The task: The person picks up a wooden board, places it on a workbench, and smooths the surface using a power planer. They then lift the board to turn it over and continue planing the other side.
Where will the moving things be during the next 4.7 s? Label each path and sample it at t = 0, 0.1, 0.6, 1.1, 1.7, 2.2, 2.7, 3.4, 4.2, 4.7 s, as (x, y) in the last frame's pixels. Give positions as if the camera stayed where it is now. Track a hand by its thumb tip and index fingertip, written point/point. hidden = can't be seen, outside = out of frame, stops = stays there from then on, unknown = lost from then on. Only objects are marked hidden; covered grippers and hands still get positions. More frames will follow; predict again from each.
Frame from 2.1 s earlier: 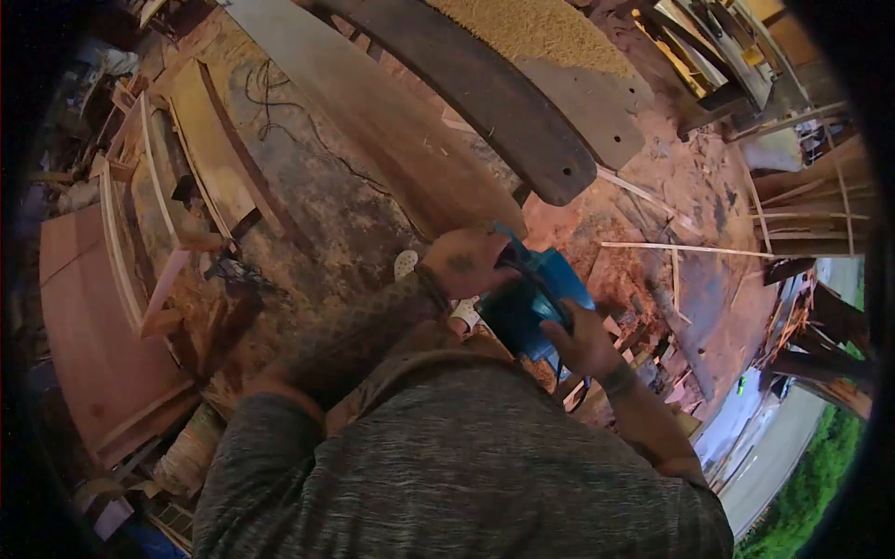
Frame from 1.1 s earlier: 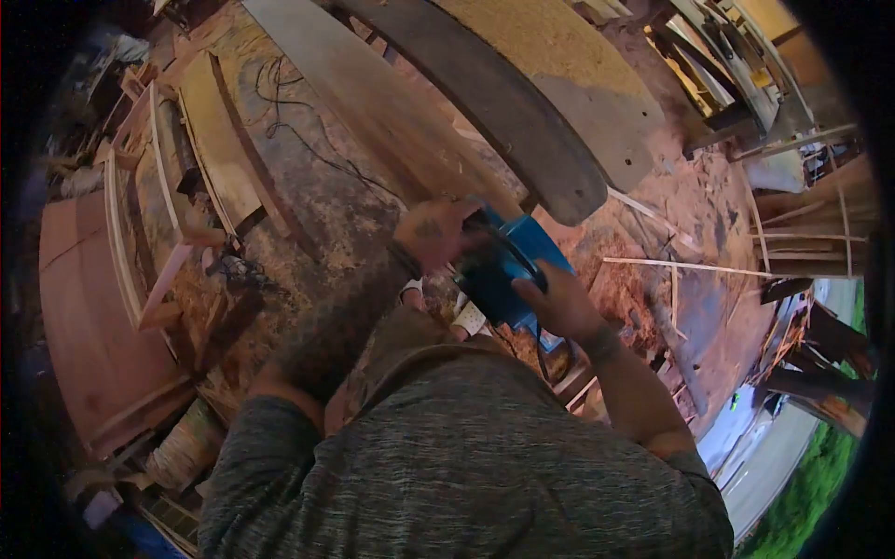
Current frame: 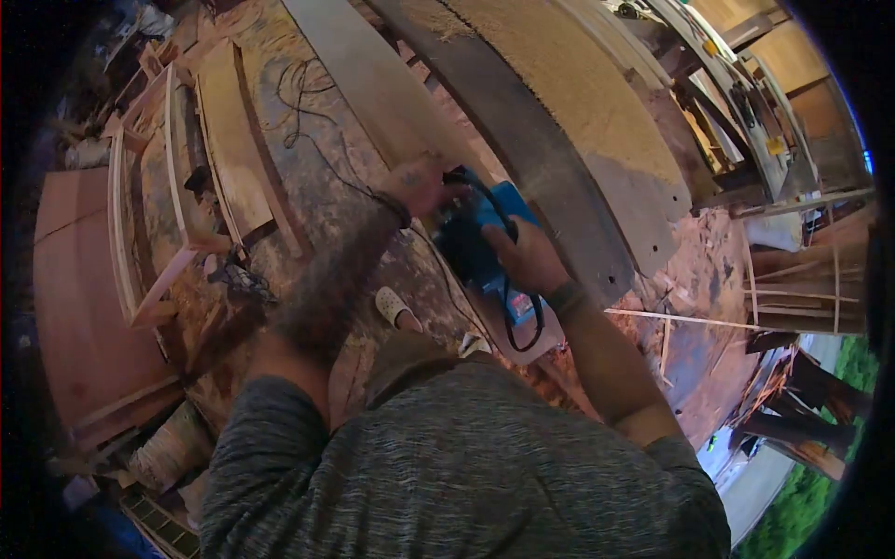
blue corded power planer: (488, 245) (478, 230) (436, 176) (409, 131) (371, 80) (349, 44) (333, 29) (311, 7) outside outside
left hand: (464, 188)/(462, 169) (457, 175)/(453, 156) (425, 129)/(422, 113) (397, 90)/(399, 78) (362, 52)/(366, 43) (343, 23)/(350, 19) (329, 12)/(332, 7) outside outside outside
right hand: (486, 228)/(498, 238) (475, 213)/(488, 225) (431, 150)/(453, 171) (394, 108)/(421, 126) (356, 50)/(380, 72) (335, 21)/(357, 39) (320, 5)/(340, 20) outside/(323, 1) outside outside

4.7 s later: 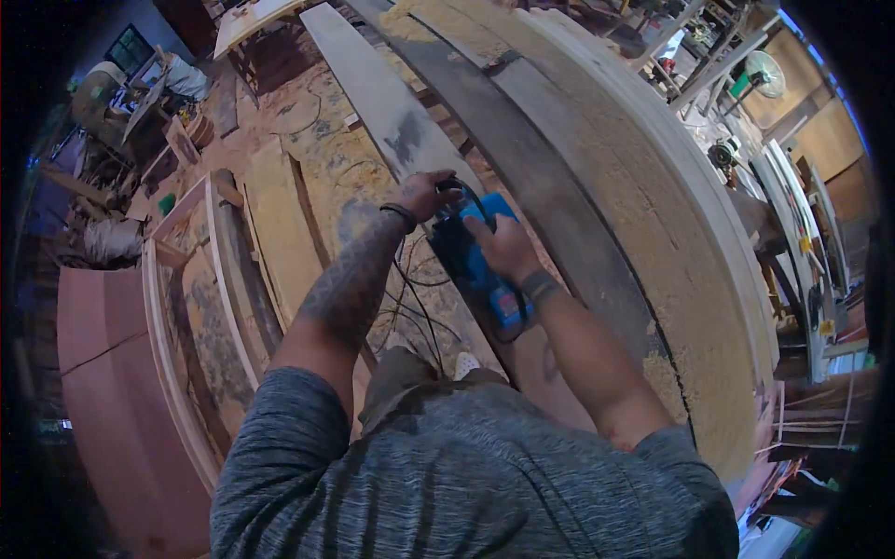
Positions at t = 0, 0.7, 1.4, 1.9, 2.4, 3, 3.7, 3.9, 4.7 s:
blue corded power planer: (480, 253) (431, 178) (392, 122) (378, 97) (367, 77) (352, 60) (335, 38) (333, 34) (324, 24)
left hand: (459, 194)/(451, 177) (414, 134)/(412, 124) (382, 88)/(383, 82) (370, 72)/(374, 66) (357, 62)/(362, 54) (349, 50)/(353, 42) (334, 33)/(340, 25) (331, 28)/(338, 22) (320, 17)/(325, 11)
right hand: (468, 220)/(486, 233) (420, 148)/(442, 166) (381, 92)/(403, 114) (365, 70)/(384, 90) (355, 58)/(371, 73) (341, 39)/(354, 51) (328, 22)/(337, 33) (328, 20)/(337, 30) (314, 9)/(324, 18)

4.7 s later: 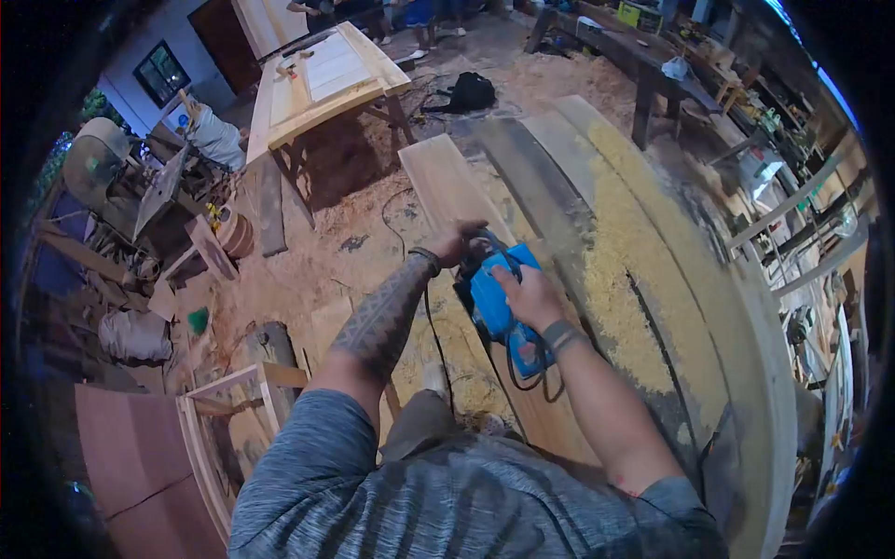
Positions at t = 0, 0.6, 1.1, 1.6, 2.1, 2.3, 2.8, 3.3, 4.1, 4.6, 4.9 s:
blue corded power planer: (503, 296) (468, 223) (443, 179) (428, 151) (412, 132) (417, 130) (590, 411) outside outside outside hidden
left hand: (480, 244)/(486, 221) (456, 184)/(460, 167) (434, 149)/(438, 136) (421, 121)/(424, 110) (394, 99)/(391, 94) (366, 134)/(370, 127) (446, 284)/(468, 287) (526, 460)/(560, 446) outside unknown
right hand: (496, 269)/(509, 288) (462, 196)/(479, 217) (434, 147)/(452, 170) (418, 120)/(438, 142) (406, 101)/(420, 122) (414, 114)/(427, 121) (633, 413)/(624, 424) outside outside outside unknown

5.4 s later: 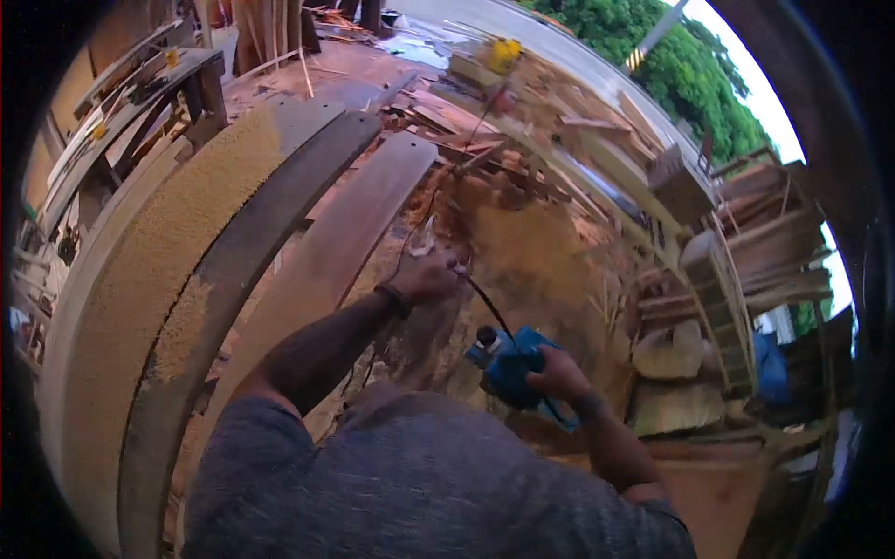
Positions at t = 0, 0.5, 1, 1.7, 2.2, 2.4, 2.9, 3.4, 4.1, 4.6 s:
blue corded power planer: (519, 370) (532, 231) (494, 120) (426, 103) (424, 103) (422, 104) (416, 109) (408, 114) (393, 133) (371, 169)
left hand: (459, 276)/(464, 268) (430, 195)/(435, 200) (436, 179)/(431, 180) (424, 113)/(402, 116) (422, 114)/(404, 115) (419, 112)/(401, 112) (410, 116)/(393, 118) (397, 125)/(382, 131) (376, 149)/(363, 156) (339, 195)/(323, 202)
right hand: (528, 375)/(536, 349) (538, 219)/(541, 211) (498, 111)/(496, 104) (445, 96)/(428, 98) (438, 95)/(423, 98) (437, 99)/(422, 103) (427, 104)/(415, 109) (417, 108)/(405, 113) (401, 125)/(389, 130) (375, 153)/(366, 156)

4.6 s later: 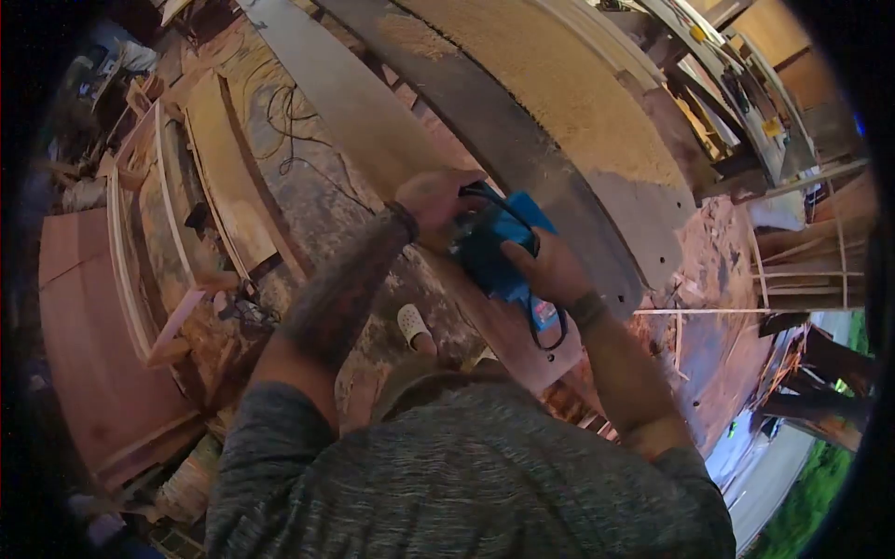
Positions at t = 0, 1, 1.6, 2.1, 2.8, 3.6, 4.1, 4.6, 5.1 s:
blue corded power planer: (505, 253) (435, 163) (394, 104) (359, 70) (321, 37) (298, 18) (285, 3) outside outside
left hand: (479, 198)/(484, 182) (423, 117)/(427, 105) (380, 75)/(386, 64) (347, 48)/(355, 40) (316, 18)/(322, 14) (295, 3)/outside outside outside outside
right hand: (507, 246)/(523, 247) (432, 141)/(456, 154) (379, 78)/(408, 89) (342, 48)/(366, 59) (310, 20)/(329, 28) (289, 1)/(307, 7) outside outside outside

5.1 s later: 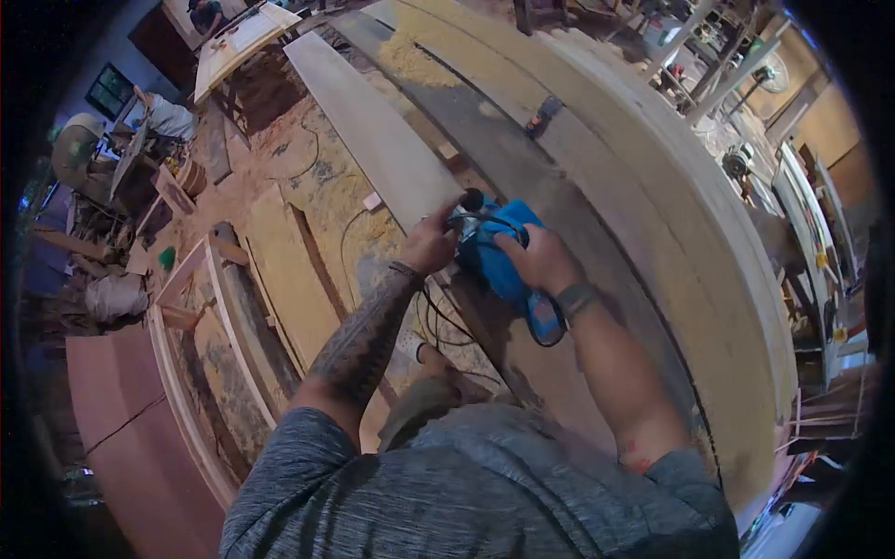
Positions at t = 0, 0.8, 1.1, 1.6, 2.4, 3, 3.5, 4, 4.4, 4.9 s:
blue corded power planer: (503, 256) (416, 154) (396, 131) (381, 100) (338, 59) (312, 48) (301, 40) (293, 33) (294, 36) (337, 54)
left hand: (459, 224)/(460, 196) (384, 136)/(394, 112) (367, 120)/(378, 96) (357, 98)/(367, 77) (324, 61)/(325, 51) (300, 78)/(294, 80) (288, 191)/(286, 201) (292, 199)/(294, 208) (276, 212)/(277, 219) (298, 63)/(298, 52)
right hand: (498, 237)/(514, 237) (416, 135)/(437, 146) (394, 115)/(416, 125) (371, 86)/(390, 94) (335, 49)/(351, 56) (306, 35)/(323, 38) (294, 25)/(308, 29) (285, 15)/(295, 19) (297, 27)/(303, 23) (339, 34)/(348, 37)

